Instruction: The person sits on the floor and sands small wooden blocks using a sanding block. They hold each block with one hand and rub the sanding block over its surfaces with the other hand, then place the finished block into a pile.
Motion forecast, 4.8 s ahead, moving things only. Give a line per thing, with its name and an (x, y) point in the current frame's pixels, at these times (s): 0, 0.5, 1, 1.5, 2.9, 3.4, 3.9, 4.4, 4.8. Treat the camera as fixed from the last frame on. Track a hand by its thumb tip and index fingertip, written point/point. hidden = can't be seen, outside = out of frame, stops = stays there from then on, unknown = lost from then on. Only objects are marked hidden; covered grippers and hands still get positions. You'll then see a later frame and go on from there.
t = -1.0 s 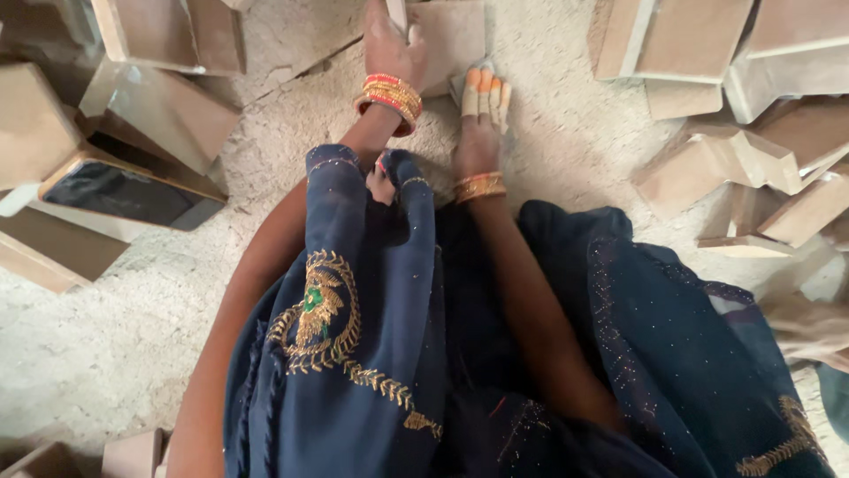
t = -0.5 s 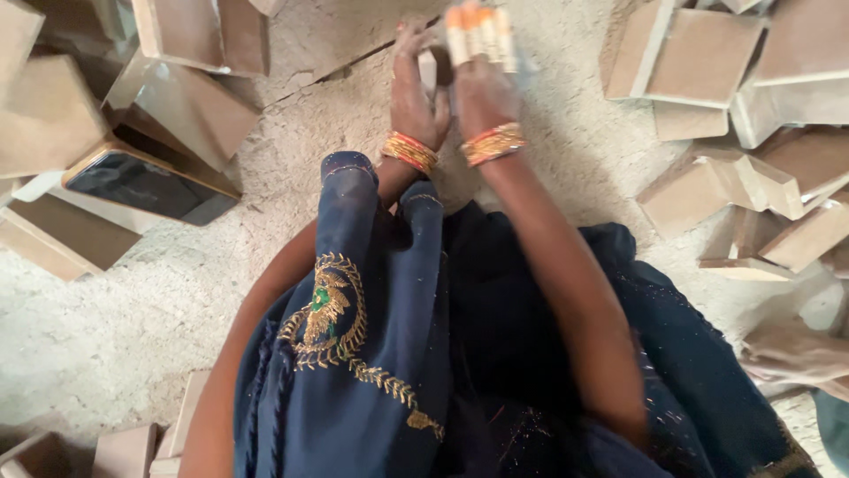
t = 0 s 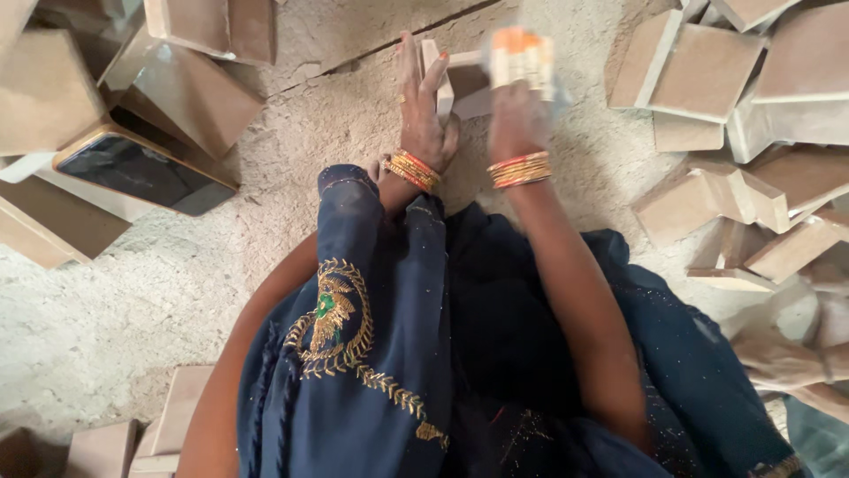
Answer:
wooden block with end panels: (463, 78) (477, 85) (484, 88) (508, 88) (499, 106) (504, 30) (493, 31) (488, 52) (486, 61)
grey sandpaper pad: (525, 69) (552, 84) (562, 78) (469, 105) (530, 94) (485, 71) (480, 79) (513, 75) (505, 91)
left hand: (450, 102)/(451, 32) (454, 116)/(435, 46) (463, 123)/(431, 59) (477, 145)/(454, 76) (476, 151)/(463, 104) (477, 79)/(468, 73) (477, 80)/(467, 67) (487, 63)/(483, 13) (496, 54)/(496, 0)
right hand: (500, 93)/(505, 77) (520, 104)/(524, 83) (536, 91)/(537, 75) (449, 121)/(438, 82) (529, 137)/(525, 105) (476, 106)/(461, 59) (470, 112)/(467, 88) (501, 102)/(487, 93) (483, 113)/(476, 104)

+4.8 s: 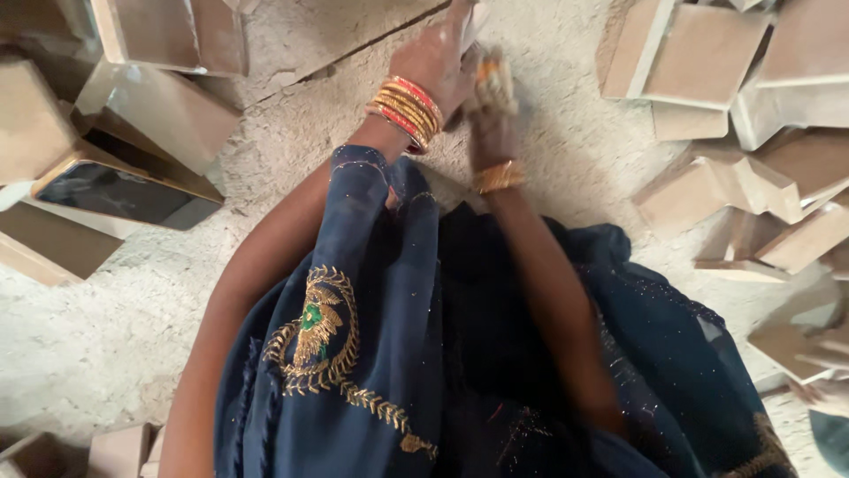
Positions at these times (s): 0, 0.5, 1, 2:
wooden block with end panels: (468, 56) (466, 63) (460, 63) (453, 85)
grey sandpaper pad: (494, 84) (491, 94) (459, 132) (462, 151)
left hand: (479, 48)/outside (474, 40)/outside (479, 36)/outside (483, 15)/(438, 3)
right hand: (472, 108)/(464, 100) (475, 110)/(469, 105) (447, 146)/(442, 139) (475, 110)/(490, 112)

